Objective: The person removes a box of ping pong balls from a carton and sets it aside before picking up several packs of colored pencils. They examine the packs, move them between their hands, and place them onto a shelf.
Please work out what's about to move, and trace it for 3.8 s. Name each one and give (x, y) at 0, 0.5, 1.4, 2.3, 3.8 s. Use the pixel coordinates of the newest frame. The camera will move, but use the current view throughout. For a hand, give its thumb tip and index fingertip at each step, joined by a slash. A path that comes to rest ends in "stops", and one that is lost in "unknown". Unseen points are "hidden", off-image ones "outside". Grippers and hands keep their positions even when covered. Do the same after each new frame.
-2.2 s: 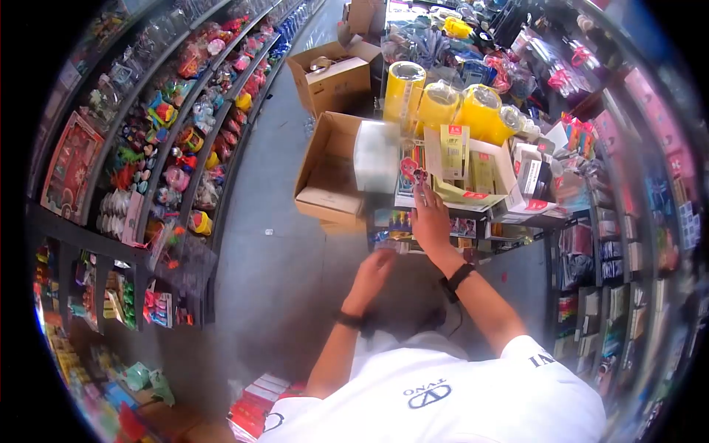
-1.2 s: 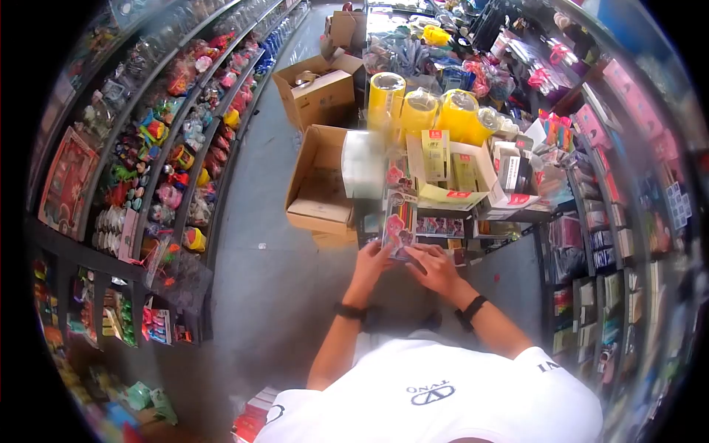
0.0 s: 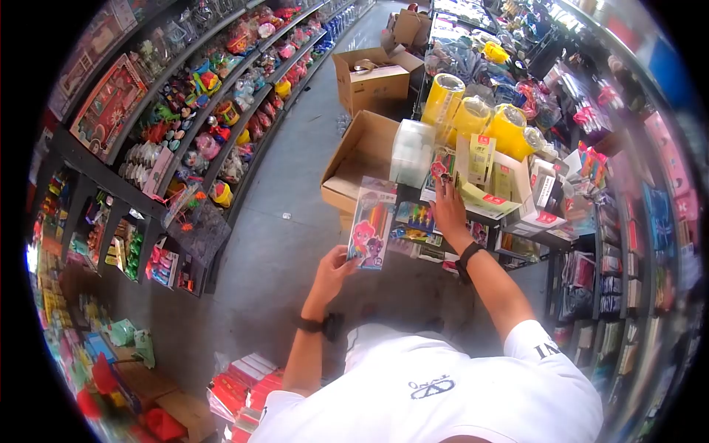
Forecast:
right hand: (435, 201)/(440, 180) (437, 205)/(438, 189) (443, 208)/(440, 189) (446, 215)/(439, 198) (451, 204)/(451, 203)

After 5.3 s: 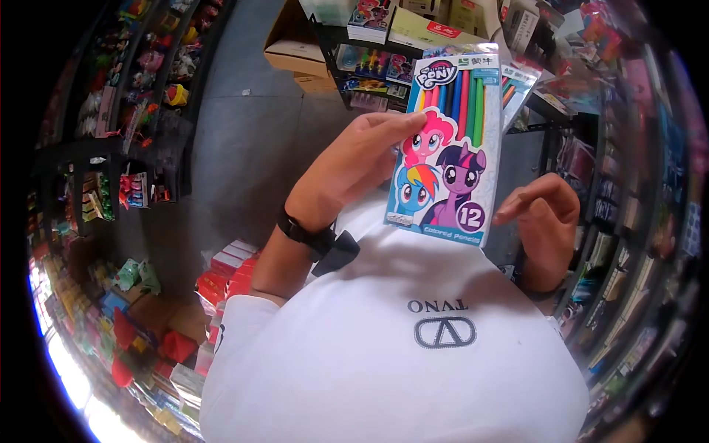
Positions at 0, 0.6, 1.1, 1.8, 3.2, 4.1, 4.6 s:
My Little Pony colored pencil pack: (514, 94) (526, 98) hidden hidden (496, 59) (497, 126) (476, 72)
My Little Pony colored pencil pack: (445, 146) (460, 147) (474, 140) (478, 135) (481, 130) (538, 146) (581, 116)
left hand: (415, 110)/(438, 129) (436, 118)/(464, 135) (454, 132)/(454, 136) (462, 122)/(460, 129) (466, 134)/(459, 139) (471, 160)/(464, 96) (452, 147)/(444, 97)
right hand: (533, 210)/(520, 196) (564, 207)/(558, 153) (550, 204)/(563, 171) (469, 239)/(472, 202) (510, 204)/(519, 188) (559, 202)/(575, 196) (563, 176)/(571, 153)

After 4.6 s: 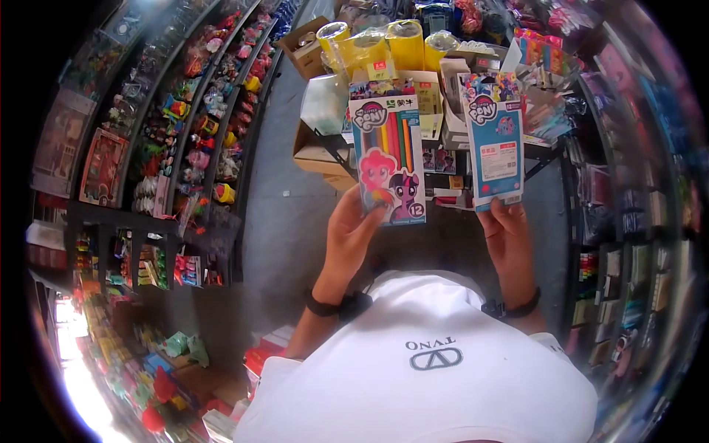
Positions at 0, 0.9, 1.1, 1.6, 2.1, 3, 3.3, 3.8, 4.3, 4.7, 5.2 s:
My Little Pony colored pencil pack: (388, 155) (424, 159) (427, 164) (420, 168) (416, 160) (388, 141) (386, 145) (395, 149) (382, 151) (406, 172) (404, 165)
My Little Pony colored pencil pack: (495, 144) (478, 155) (476, 161) (464, 158) (464, 151) (477, 144) (471, 147) (471, 151) (471, 152) (469, 157) (469, 146)
left hand: (382, 210)/(374, 179) (407, 216)/(391, 165) (412, 220)/(402, 173) (435, 240)/(416, 160) (419, 225)/(412, 178) (387, 209)/(389, 178) (390, 211)/(392, 177) (391, 215)/(398, 182) (375, 214)/(395, 179) (373, 227)/(385, 169) (397, 201)/(384, 166)
right hand: (496, 202)/(501, 179) (473, 212)/(476, 186) (469, 214)/(469, 187) (464, 216)/(460, 186) (461, 209)/(464, 182) (475, 207)/(479, 180) (474, 209)/(475, 181) (476, 210)/(476, 183) (481, 207)/(478, 184) (478, 206)/(474, 182) (482, 200)/(491, 185)

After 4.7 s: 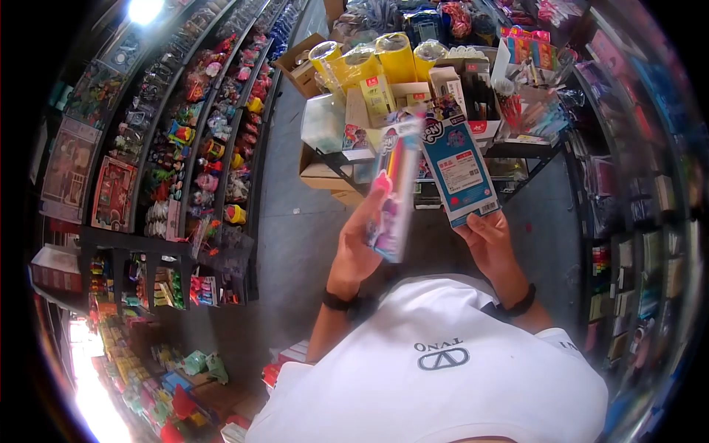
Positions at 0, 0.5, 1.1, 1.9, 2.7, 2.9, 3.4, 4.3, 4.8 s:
My Little Pony colored pencil pack: (394, 188) (395, 180) (381, 191) (382, 189) (364, 173) (370, 176) (372, 180) (387, 267) (342, 211)
My Little Pony colored pencil pack: (459, 166) (459, 155) (414, 189) (419, 192) (460, 163) (461, 159) (474, 156) (491, 251) (558, 177)
left hand: (365, 244)/(376, 187) (390, 217)/(378, 183) (394, 217)/(391, 190) (405, 226)/(394, 191) (380, 228)/(376, 198) (382, 229)/(378, 201) (383, 234)/(380, 207) (352, 227)/(345, 230) (371, 216)/(355, 205)
right hand: (471, 215)/(467, 191) (476, 207)/(485, 191) (446, 241)/(436, 231) (447, 227)/(443, 214) (474, 212)/(475, 197) (471, 213)/(474, 196) (478, 211)/(485, 194) (530, 218)/(531, 219) (537, 202)/(542, 197)

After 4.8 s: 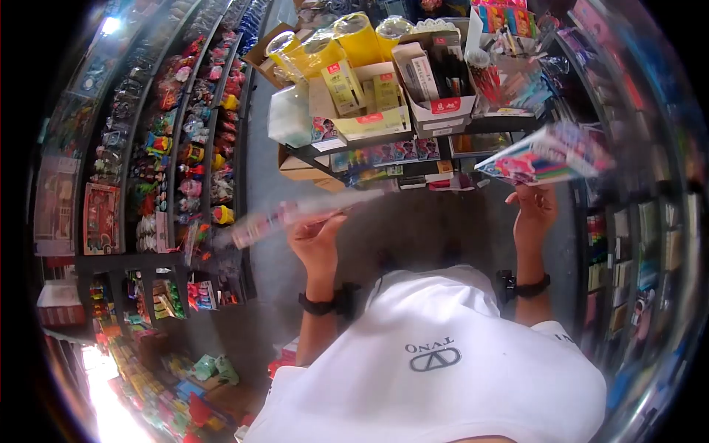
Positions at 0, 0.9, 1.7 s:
My Little Pony colored pencil pack: (308, 215) (428, 185) (425, 161)
My Little Pony colored pencil pack: (543, 157) (454, 220) (445, 170)
left hand: (338, 217)/(320, 207) (424, 203)/(420, 203) (424, 169)/(426, 170)
right hand: (520, 186)/(526, 180) (470, 227)/(473, 227) (455, 183)/(456, 181)

